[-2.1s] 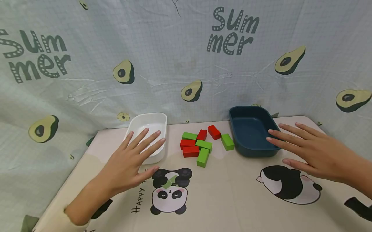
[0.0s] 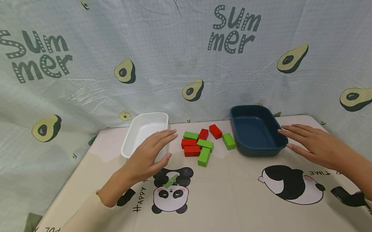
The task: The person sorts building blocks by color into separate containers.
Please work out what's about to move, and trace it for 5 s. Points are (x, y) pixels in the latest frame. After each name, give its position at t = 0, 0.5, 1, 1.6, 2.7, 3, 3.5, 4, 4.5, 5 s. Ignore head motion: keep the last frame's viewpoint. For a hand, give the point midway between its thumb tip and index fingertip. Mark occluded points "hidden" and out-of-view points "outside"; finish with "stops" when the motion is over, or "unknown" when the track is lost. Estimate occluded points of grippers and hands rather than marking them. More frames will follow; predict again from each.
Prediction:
left hand: (172, 145) (175, 144) (178, 144) (180, 144) (193, 147) (195, 148) (198, 150) (202, 152) stops
right hand: (280, 140) (281, 138) (282, 133) (279, 132) stops

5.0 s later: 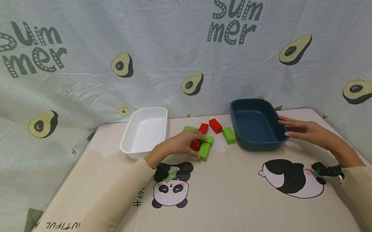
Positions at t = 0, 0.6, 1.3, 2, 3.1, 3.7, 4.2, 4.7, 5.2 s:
green block: (205, 151) (207, 157) (214, 159) (215, 158) (216, 159) (221, 152) (225, 144) (225, 139) (231, 130)
left hand: (201, 150) (204, 155) (216, 156) (216, 155) (215, 159) (220, 150) (225, 144) (225, 138) (231, 129)

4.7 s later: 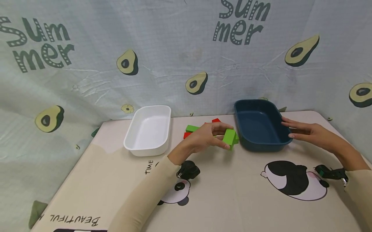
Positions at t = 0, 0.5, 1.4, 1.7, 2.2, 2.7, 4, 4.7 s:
green block: (229, 139) (234, 130) (245, 122) (249, 122) (258, 110) (259, 110) (265, 119) (265, 127)
left hand: (229, 138) (235, 130) (244, 121) (249, 122) (257, 109) (260, 108) (264, 116) (265, 121)

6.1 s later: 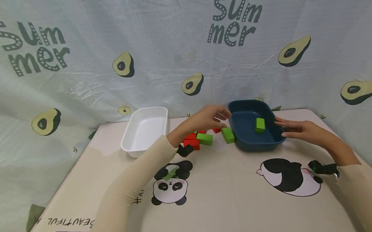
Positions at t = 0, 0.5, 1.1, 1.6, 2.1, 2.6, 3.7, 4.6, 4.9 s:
green block: (228, 135) (228, 135) (228, 135) (228, 135) (230, 137) (231, 150) stops
left hand: (226, 122) (222, 130) (223, 133) (224, 134) (226, 136) (227, 147) stops

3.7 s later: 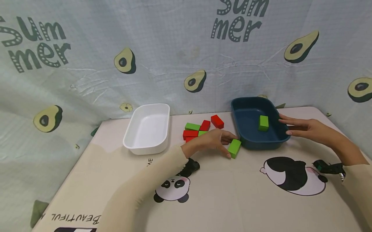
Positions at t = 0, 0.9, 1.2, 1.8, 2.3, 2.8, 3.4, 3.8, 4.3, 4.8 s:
green block: (234, 148) (234, 148) (234, 148) (235, 148) (233, 144) (233, 141) (235, 133) (237, 133) (239, 134) (245, 129)
left hand: (232, 148) (231, 147) (231, 148) (231, 147) (230, 142) (230, 141) (232, 134) (234, 133) (236, 133) (242, 128)

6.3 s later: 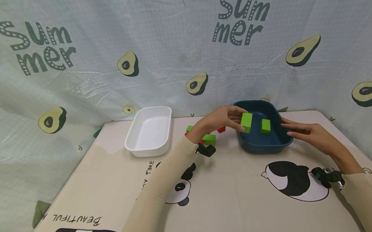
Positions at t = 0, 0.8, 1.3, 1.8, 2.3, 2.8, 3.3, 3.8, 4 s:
green block: (246, 122) (247, 120) (253, 117) (255, 123) (252, 120) (259, 118) (258, 119) (257, 124) (258, 125)
left hand: (244, 121) (244, 118) (250, 116) (252, 122) (251, 120) (258, 117) (255, 118) (255, 123) (255, 122)

